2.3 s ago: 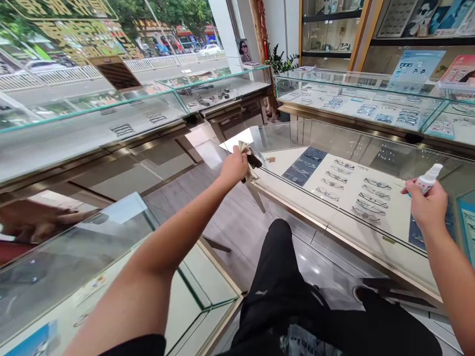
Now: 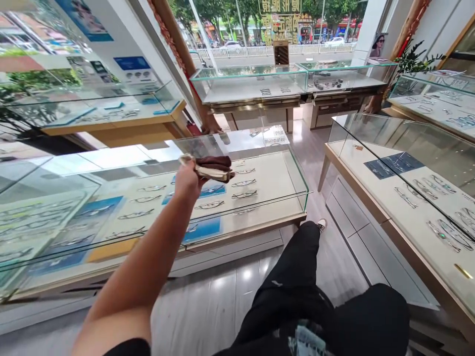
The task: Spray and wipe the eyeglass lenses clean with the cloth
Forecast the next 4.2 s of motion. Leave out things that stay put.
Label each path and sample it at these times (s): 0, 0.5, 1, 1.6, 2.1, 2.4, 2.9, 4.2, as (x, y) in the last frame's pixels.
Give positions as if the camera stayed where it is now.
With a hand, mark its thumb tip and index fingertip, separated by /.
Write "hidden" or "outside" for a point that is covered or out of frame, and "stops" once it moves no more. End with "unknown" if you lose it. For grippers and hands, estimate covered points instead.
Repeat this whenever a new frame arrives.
brown cleaning cloth: (214, 166) (191, 188) (194, 185) (185, 185) (180, 190) (180, 190) (187, 181) (264, 190)
small white spray bottle: hidden hidden (419, 196) (271, 164) (185, 159) (155, 188) (54, 240) outside
pale yellow cloth: (203, 172) (187, 195) (190, 192) (189, 195) (151, 222) (127, 195) (78, 249) outside
left hand: (193, 158)/(199, 159) (177, 192)/(175, 191) (176, 188)/(174, 185) (169, 187)/(173, 190) (134, 200)/(140, 205) (153, 189)/(133, 190) (54, 223)/(89, 239) outside

